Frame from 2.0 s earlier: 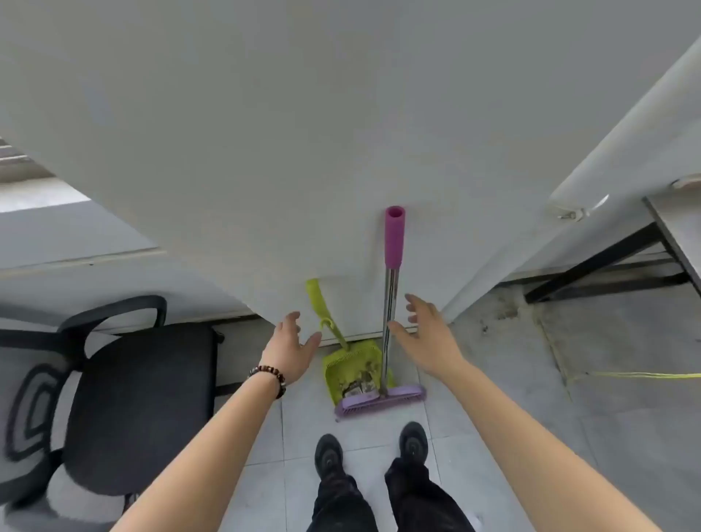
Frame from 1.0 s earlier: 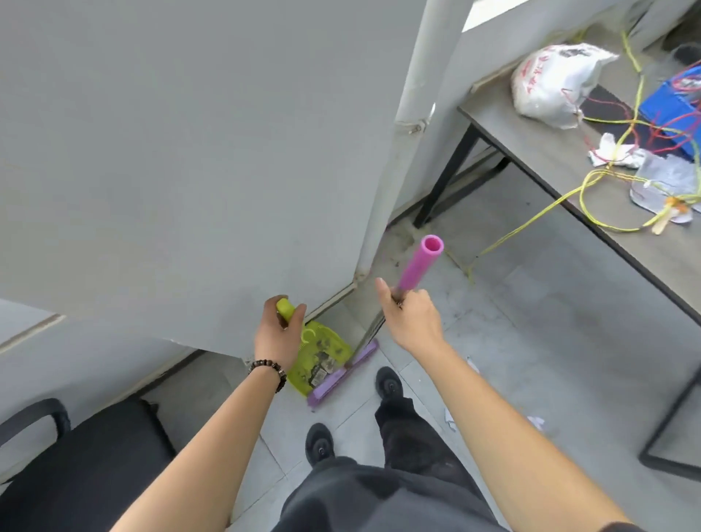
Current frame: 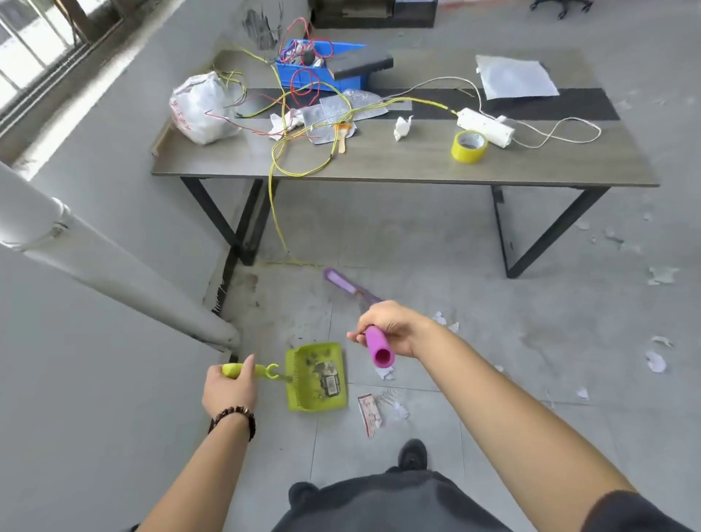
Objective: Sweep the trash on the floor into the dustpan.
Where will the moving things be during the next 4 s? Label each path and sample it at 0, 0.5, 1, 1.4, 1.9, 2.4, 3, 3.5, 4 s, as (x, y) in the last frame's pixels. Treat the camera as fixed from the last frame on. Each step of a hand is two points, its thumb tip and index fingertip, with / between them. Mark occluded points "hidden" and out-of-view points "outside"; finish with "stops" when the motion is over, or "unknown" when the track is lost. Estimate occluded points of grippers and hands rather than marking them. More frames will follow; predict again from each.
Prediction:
purple broom with metal pole: (369, 318) (415, 379) (390, 507) outside outside outside outside outside outside
green long-handled dustpan: (314, 377) (339, 405) (286, 489) outside outside outside outside (423, 508) (519, 513)
red and white wrapper: (370, 414) (370, 414) (370, 414) (370, 414) (320, 531) outside outside outside outside
blue wrapper: hidden hidden (498, 468) (498, 468) (498, 468) (498, 468) (498, 468) (498, 468) (517, 465)
white paper scrap: (384, 372) (384, 372) (384, 372) (384, 372) (361, 413) outside hidden hidden hidden
left hand: (249, 354)/(239, 372) (250, 402)/(249, 413) (222, 512)/(225, 524) outside outside outside outside outside (473, 519)/(475, 521)
right hand: (364, 333)/(361, 324) (425, 405)/(415, 407) outside outside outside outside outside outside outside

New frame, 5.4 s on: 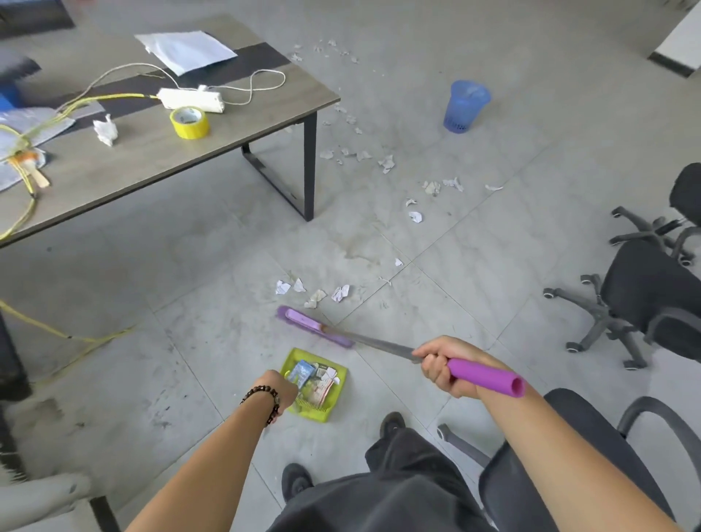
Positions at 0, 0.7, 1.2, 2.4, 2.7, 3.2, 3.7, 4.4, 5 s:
purple broom with metal pole: (389, 348) (381, 236) (352, 258) (354, 285) (342, 290) (356, 258) (412, 234) (408, 246) (342, 297)
green long-handled dustpan: (313, 385) (325, 284) (311, 264) (293, 273) (290, 272) (291, 272) (346, 238) (335, 249) (292, 266)
red and white wrapper: (322, 390) (336, 289) (321, 267) (301, 279) (299, 277) (295, 282) (352, 247) (341, 258) (333, 270)
blue wrapper: (300, 374) (291, 325) (277, 319) (282, 315) (282, 314) (289, 312) (319, 282) (299, 308) (311, 306)
crumpled white paper scrap: (283, 287) (283, 287) (283, 287) (283, 287) (306, 240) hidden hidden hidden hidden
crumpled printed paper scrap: (341, 293) (341, 293) (341, 293) (334, 242) (319, 245) (304, 267) hidden hidden hidden
left hand: (284, 391)/(283, 398) (289, 315)/(292, 315) (283, 292)/(285, 294) (252, 288)/(257, 294) (252, 283)/(255, 284) (265, 273)/(262, 275) (297, 244)/(304, 248) (289, 250)/(293, 256) (276, 264)/(268, 268)
right hand: (413, 355)/(419, 358) (379, 251)/(383, 258) (375, 272)/(368, 276) (358, 301)/(355, 308) (345, 328)/(342, 319) (369, 270)/(375, 270) (409, 247)/(405, 252) (405, 264)/(403, 270) (351, 321)/(352, 318)

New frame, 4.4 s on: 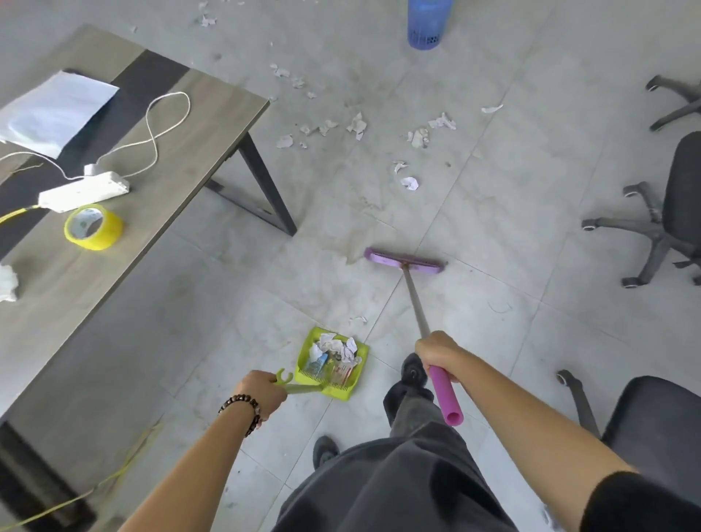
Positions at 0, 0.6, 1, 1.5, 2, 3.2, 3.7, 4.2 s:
purple broom with metal pole: (423, 324) (362, 476) (415, 465) (563, 376) (601, 317) (477, 65) (461, 50) (444, 61)
green long-handled dustpan: (331, 362) (283, 429) (327, 420) (462, 343) (513, 299) (398, 92) (412, 58) (390, 56)
red and white wrapper: (343, 373) (337, 409) (333, 437) (467, 359) (517, 313) (405, 100) (419, 64) (396, 62)
blue wrapper: (317, 365) (313, 393) (311, 415) (449, 333) (501, 290) (388, 90) (403, 57) (381, 56)
rounded white paper scrap: (410, 183) (410, 183) (410, 183) (410, 183) (410, 183) (410, 183) (410, 183) (415, 47)
crumpled off-white paper wad: (418, 137) (418, 137) (418, 137) (418, 137) (418, 137) (418, 137) (418, 137) (417, 35)
left hand: (272, 398)/(281, 400) (263, 430)/(254, 448) (288, 434)/(286, 440) (404, 352)/(410, 359) (460, 303)/(465, 310) (374, 107)/(377, 107) (384, 73)/(388, 76) (379, 73)/(379, 73)
right hand: (427, 356)/(426, 358) (384, 521)/(385, 511) (417, 494)/(424, 504) (547, 399)/(546, 402) (590, 344)/(584, 339) (475, 88)/(477, 84) (467, 56)/(464, 62) (452, 78)/(448, 71)

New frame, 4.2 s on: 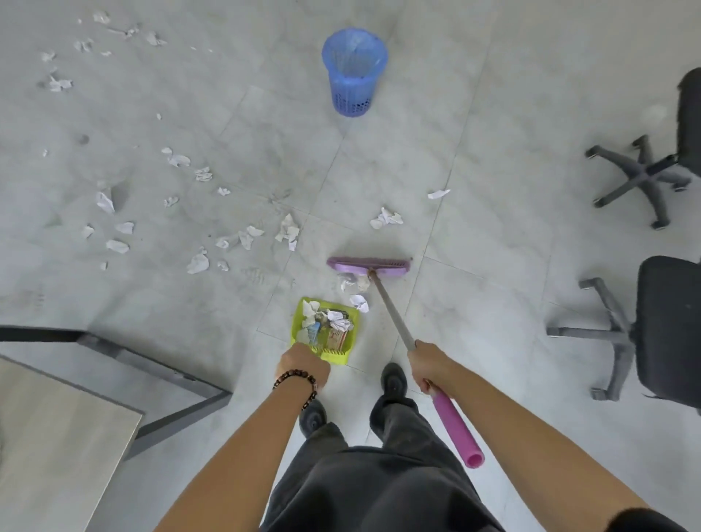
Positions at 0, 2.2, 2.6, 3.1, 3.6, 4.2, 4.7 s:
purple broom with metal pole: (404, 335) (491, 177) (474, 169) (429, 192) (407, 152) (330, 151) (325, 205)
green long-handled dustpan: (325, 330) (393, 194) (393, 170) (367, 180) (339, 193) (291, 221) (264, 248)
twisted white paper scrap: (386, 218) (386, 218) (386, 218) (379, 173) hidden hidden hidden
thin white paper strip: (438, 194) (482, 130) hidden hidden hidden hidden hidden
large crumpled paper scrap: (288, 231) (288, 231) (288, 231) (288, 231) (288, 231) (288, 231) (252, 239)
left hand: (312, 368)/(313, 371) (346, 216)/(352, 221) (352, 183)/(355, 189) (337, 185)/(335, 188) (300, 208)/(302, 211) (263, 266)/(271, 263) (239, 273)/(241, 274)
right hand: (420, 370)/(414, 367) (489, 196)/(492, 190) (474, 191)/(480, 178) (443, 199)/(442, 203) (413, 166)/(412, 164) (345, 160)/(344, 160) (341, 199)/(340, 203)

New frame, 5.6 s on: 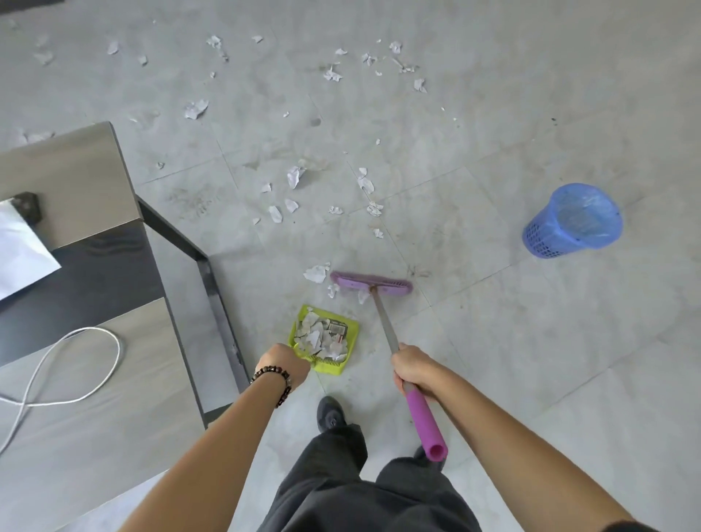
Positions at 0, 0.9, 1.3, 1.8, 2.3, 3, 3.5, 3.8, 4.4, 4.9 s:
purple broom with metal pole: (393, 343) (400, 260) (410, 313) (428, 300) (454, 222) (426, 170) (463, 196) (456, 181) (435, 204) (444, 167)
green long-handled dustpan: (323, 340) (344, 337) (345, 332) (343, 332) (367, 236) (385, 177) (379, 186) (383, 194) (379, 194) (372, 195)
flat white paper scrap: (315, 273) (315, 273) (340, 286) (340, 314) hidden hidden hidden hidden hidden hidden
left hand: (294, 368)/(297, 375) (307, 375)/(314, 379) (314, 382)/(323, 381) (309, 347)/(313, 354) (331, 269)/(340, 269) (356, 213)/(361, 215) (353, 209)/(357, 210) (349, 210)/(353, 219) (351, 211)/(353, 217) (337, 212)/(342, 216)
right hand: (402, 366)/(391, 364) (409, 273)/(413, 280) (434, 329)/(417, 321) (443, 300)/(448, 305) (456, 244)/(464, 247) (439, 181)/(435, 190) (485, 206)/(480, 214) (472, 201)/(461, 202) (449, 226)/(444, 235) (454, 180)/(462, 174)

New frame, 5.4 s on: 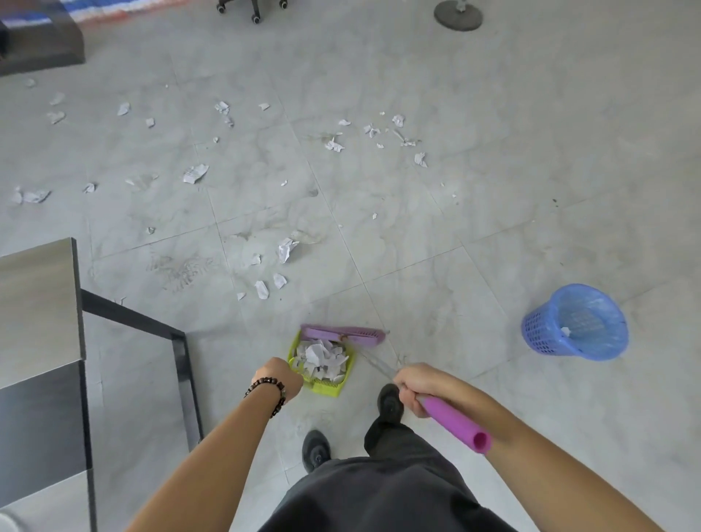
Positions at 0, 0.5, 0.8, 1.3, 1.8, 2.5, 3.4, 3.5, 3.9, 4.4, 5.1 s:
purple broom with metal pole: (388, 371) (343, 320) (320, 255) (279, 245) (262, 262) (257, 280) (245, 277) (255, 282) (266, 267) (274, 313) (279, 358)
green long-handled dustpan: (322, 363) (267, 349) (232, 306) (228, 266) (200, 290) (195, 297) (185, 316) (185, 317) (193, 323) (211, 340) (210, 361)
crumpled white paper wad: (287, 249) (287, 249) (287, 249) (247, 218) hidden hidden hidden hidden hidden hidden hidden
left hand: (286, 381)/(290, 388) (228, 379)/(231, 384) (202, 344)/(207, 345) (192, 304)/(201, 306) (173, 317)/(176, 326) (179, 327)/(180, 329) (158, 370)/(173, 368) (161, 363)/(173, 367) (157, 354)/(168, 366) (162, 375)/(172, 381) (200, 389)/(200, 389)
right hand: (401, 388)/(404, 393) (356, 339)/(355, 340) (329, 269)/(324, 267) (290, 254)/(286, 260) (269, 259)/(270, 265) (267, 288)/(265, 296) (262, 285)/(259, 287) (269, 282)/(266, 278) (278, 263)/(278, 267) (280, 331)/(275, 336) (296, 374)/(297, 363)

